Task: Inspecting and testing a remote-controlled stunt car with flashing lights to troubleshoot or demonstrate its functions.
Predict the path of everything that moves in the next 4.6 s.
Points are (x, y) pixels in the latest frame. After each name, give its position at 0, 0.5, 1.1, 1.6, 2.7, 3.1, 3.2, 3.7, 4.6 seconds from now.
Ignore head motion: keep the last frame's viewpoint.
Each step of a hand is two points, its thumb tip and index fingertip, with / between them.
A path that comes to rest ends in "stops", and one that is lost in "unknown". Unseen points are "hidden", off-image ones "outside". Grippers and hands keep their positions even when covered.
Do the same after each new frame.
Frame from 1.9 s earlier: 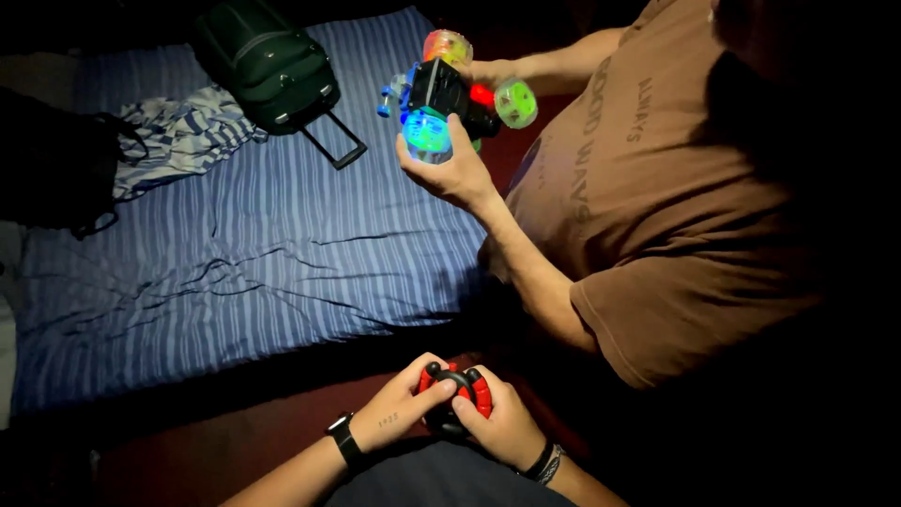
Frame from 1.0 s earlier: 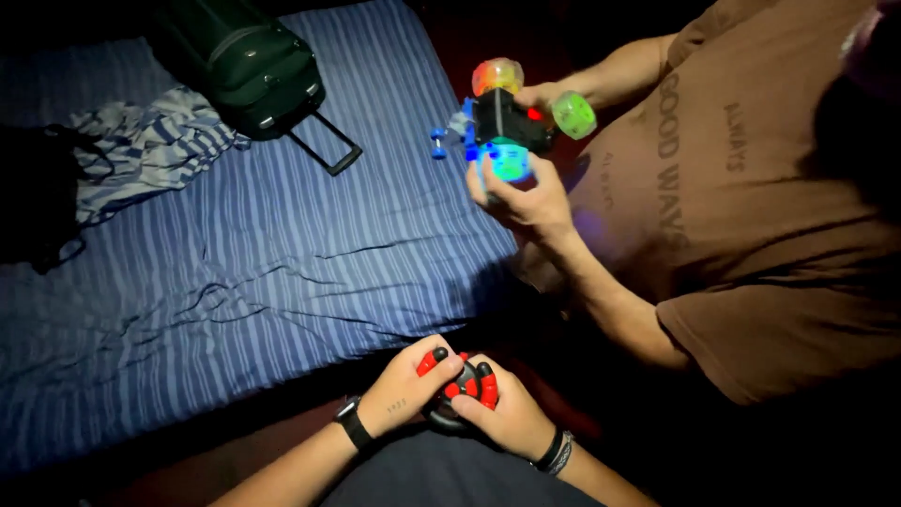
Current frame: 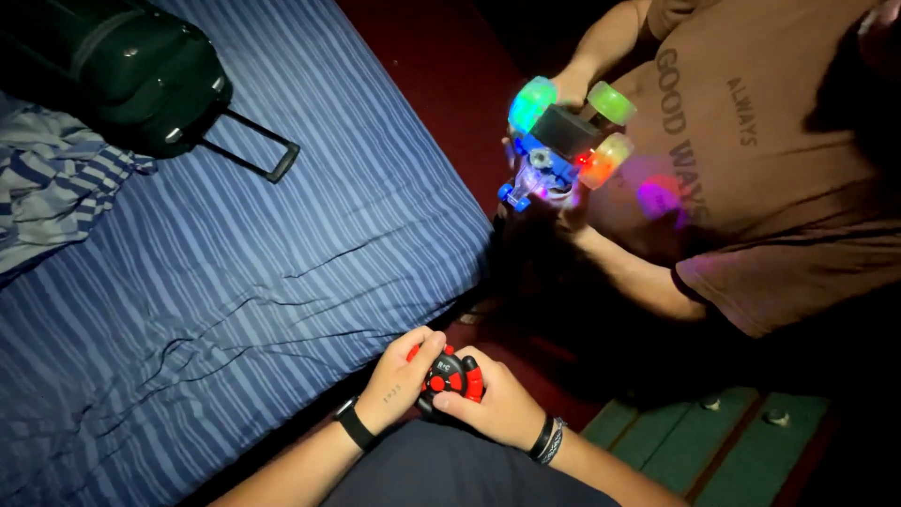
red and black remote control: (446, 382) (455, 368) (519, 350) (554, 355) (436, 338) (447, 339) (451, 339) (479, 342) (530, 363)
left hand: (442, 335)/(438, 361) (449, 315)/(452, 342) (507, 307)/(517, 327) (555, 311)/(544, 335) (452, 300)/(444, 321) (468, 304)/(446, 318) (472, 302)/(450, 317) (503, 302)/(477, 319) (547, 321)/(524, 339)
right hand: (438, 399)/(445, 378) (451, 400)/(460, 369) (517, 364)/(529, 351) (542, 359)/(532, 346) (423, 345)/(425, 335) (437, 342)/(435, 333) (442, 340)/(439, 331) (469, 341)/(468, 336) (516, 362)/(512, 360)

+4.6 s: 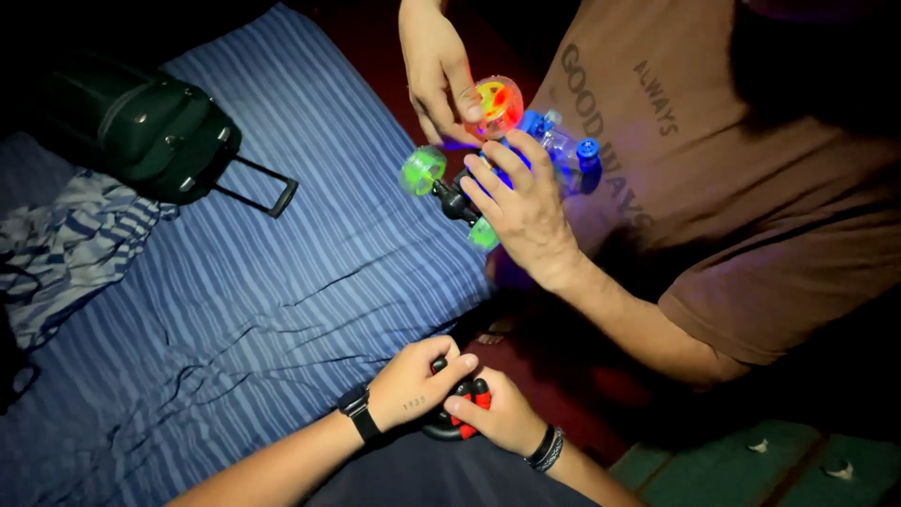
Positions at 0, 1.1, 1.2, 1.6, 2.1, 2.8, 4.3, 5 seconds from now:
red and black remote control: (458, 403) (426, 371) (412, 363) (379, 343) (378, 336) (367, 336) (377, 371) (464, 381)
left hand: (473, 357)/(447, 377) (445, 329)/(419, 344) (430, 323)/(407, 337) (397, 308)/(367, 322) (405, 311)/(371, 316) (396, 309)/(362, 316) (408, 342)/(369, 347) (494, 347)/(454, 356)
right hand: (446, 402)/(448, 398) (420, 370)/(427, 366) (407, 363)/(413, 358) (371, 347)/(382, 358) (368, 340)/(382, 341) (358, 336)/(372, 334) (371, 371)/(379, 365) (455, 385)/(464, 391)

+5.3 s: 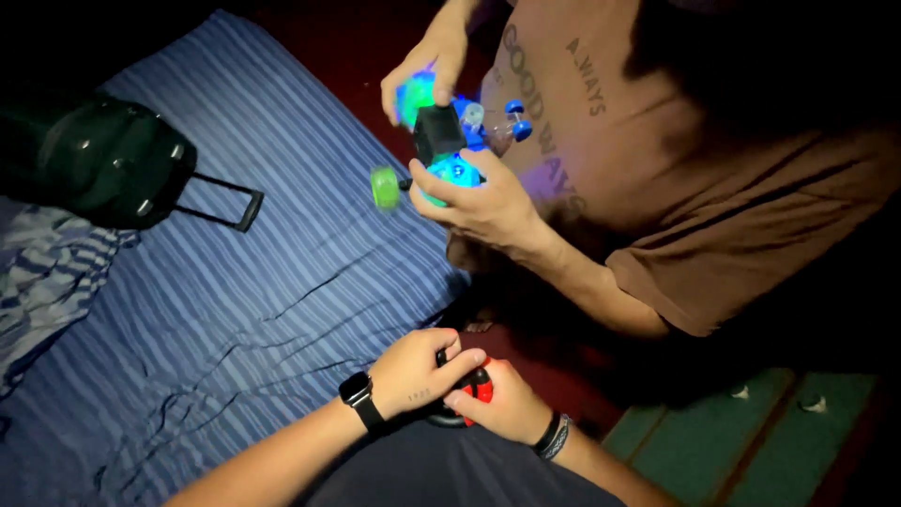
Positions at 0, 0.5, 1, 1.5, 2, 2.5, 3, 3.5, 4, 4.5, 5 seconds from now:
red and black remote control: (462, 390) (457, 395) (425, 371) (375, 341) (359, 324) (358, 330) (355, 331) (351, 335) (353, 339) stops
left hand: (480, 350)/(443, 368) (476, 358)/(436, 376) (449, 336)/(408, 346) (398, 307)/(359, 313) (392, 301)/(349, 298) (388, 306)/(345, 301) (387, 311)/(344, 302) (380, 314)/(335, 304) (382, 317)/(339, 307) (380, 325)/(342, 319) (377, 318)/(340, 312)
right hand: (450, 393)/(465, 405) (443, 402)/(461, 412) (414, 378)/(425, 385) (365, 351)/(386, 354) (335, 334)/(366, 320) (341, 341)/(365, 325) (332, 334)/(358, 321) (327, 340)/(360, 331) (331, 346)/(366, 330) (330, 355)/(358, 342) (332, 354)/(360, 344)

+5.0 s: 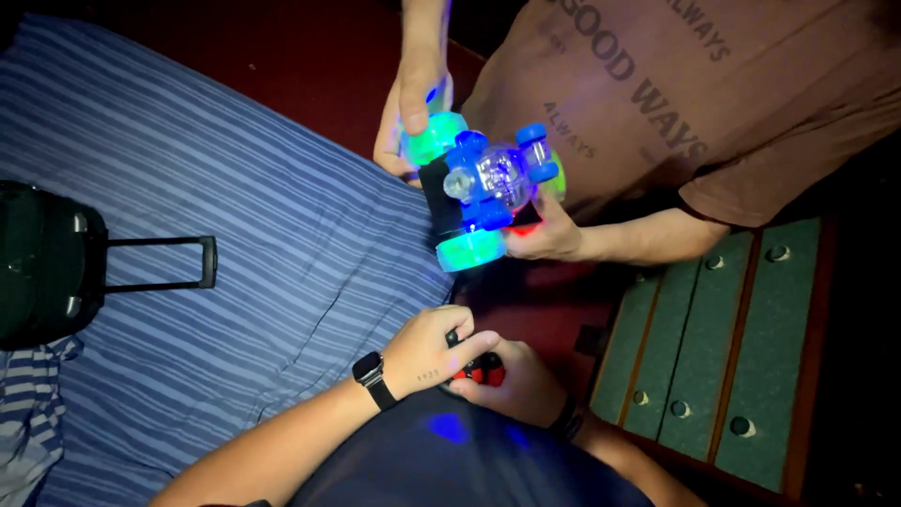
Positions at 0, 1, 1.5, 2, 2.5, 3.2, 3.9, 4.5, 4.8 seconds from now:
red and black remote control: (473, 368) (503, 354) (543, 349) (567, 370) (571, 376) (464, 388) (427, 394) (415, 400) (409, 399)
left hand: (495, 335)/(451, 344) (509, 304)/(486, 335) (540, 301)/(524, 336) (563, 325)/(554, 359) (575, 334)/(553, 368) (468, 347)/(442, 379) (435, 353)/(403, 385) (422, 353)/(391, 387) (416, 351)/(389, 389)
right hand: (454, 386)/(470, 364) (493, 368)/(497, 347) (534, 364)/(529, 344) (554, 382)/(550, 366) (556, 384)/(538, 368) (454, 399)/(443, 370) (417, 402)/(408, 367) (404, 407)/(401, 384) (399, 407)/(400, 386)

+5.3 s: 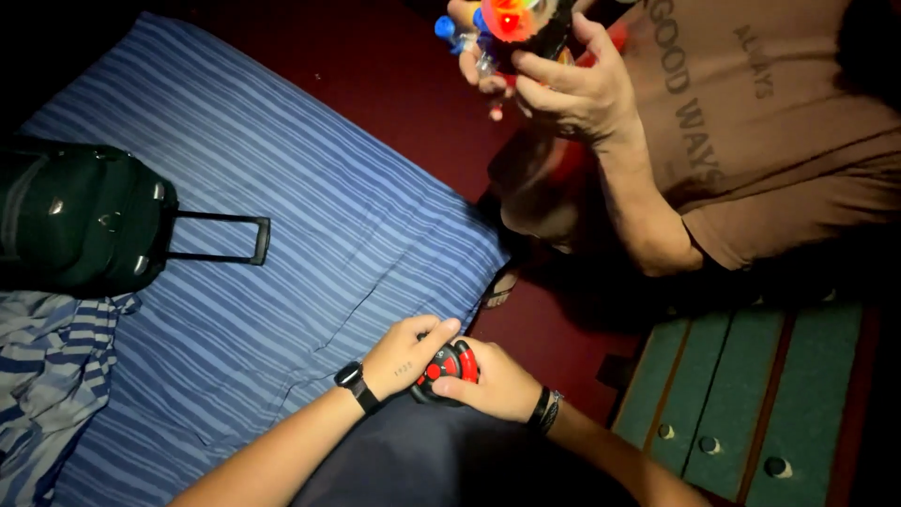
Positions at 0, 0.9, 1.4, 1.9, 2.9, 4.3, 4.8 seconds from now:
red and black remote control: (445, 370) (432, 379) (417, 377) (414, 377) (411, 389) (421, 403) (481, 384)
left hand: (457, 321)/(433, 356) (442, 324)/(428, 361) (424, 325)/(400, 362) (422, 326)/(404, 362) (419, 337)/(401, 366) (413, 357)/(418, 370) (484, 328)/(465, 362)
right hand: (435, 385)/(440, 369) (427, 394)/(429, 376) (411, 391)/(419, 378) (407, 389)/(420, 378) (404, 425)/(403, 382) (429, 449)/(431, 402) (492, 432)/(478, 382)

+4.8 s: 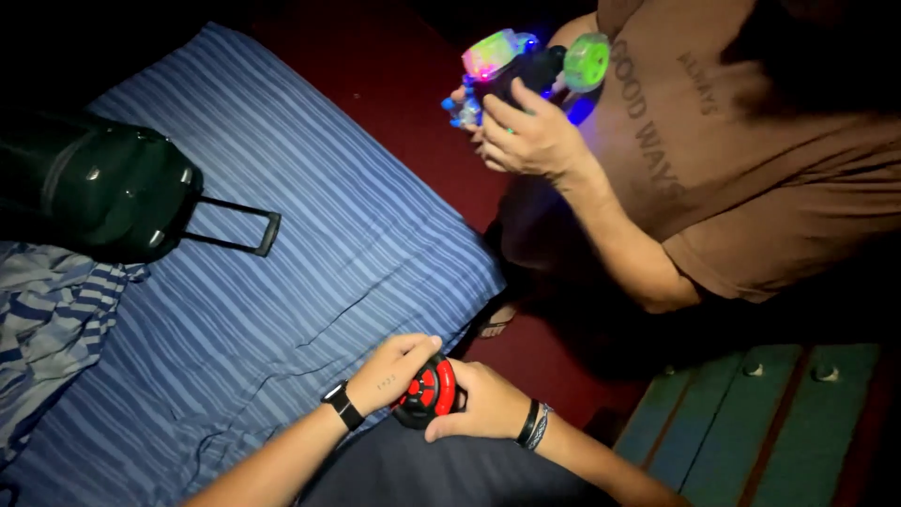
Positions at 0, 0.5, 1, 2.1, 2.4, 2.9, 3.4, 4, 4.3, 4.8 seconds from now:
red and black remote control: (427, 392) (516, 391) (474, 366) (438, 290) (444, 275) (429, 301) (389, 337) (422, 413) (448, 446) (453, 455)
blue toy stunt car with flashing lights: (518, 76) (518, 76) (518, 76) (510, 216) (519, 227) (513, 267) (512, 322) (533, 400) (559, 407) (571, 405)
left hand: (440, 338)/(415, 367) (506, 350)/(516, 363) (474, 315)/(448, 291) (477, 250)/(441, 165) (490, 247)/(467, 181) (492, 284)/(491, 189) (457, 305)/(488, 260) (461, 453)/(555, 349) (484, 473)/(551, 375) (484, 484)/(552, 374)
right hand: (424, 439)/(425, 390) (535, 433)/(510, 386) (532, 422)/(527, 395) (504, 299)/(544, 250) (489, 303)/(560, 259) (491, 338)/(584, 303) (555, 379)/(612, 309) (556, 405)/(565, 336) (623, 456)/(608, 403) (618, 418)/(603, 427)

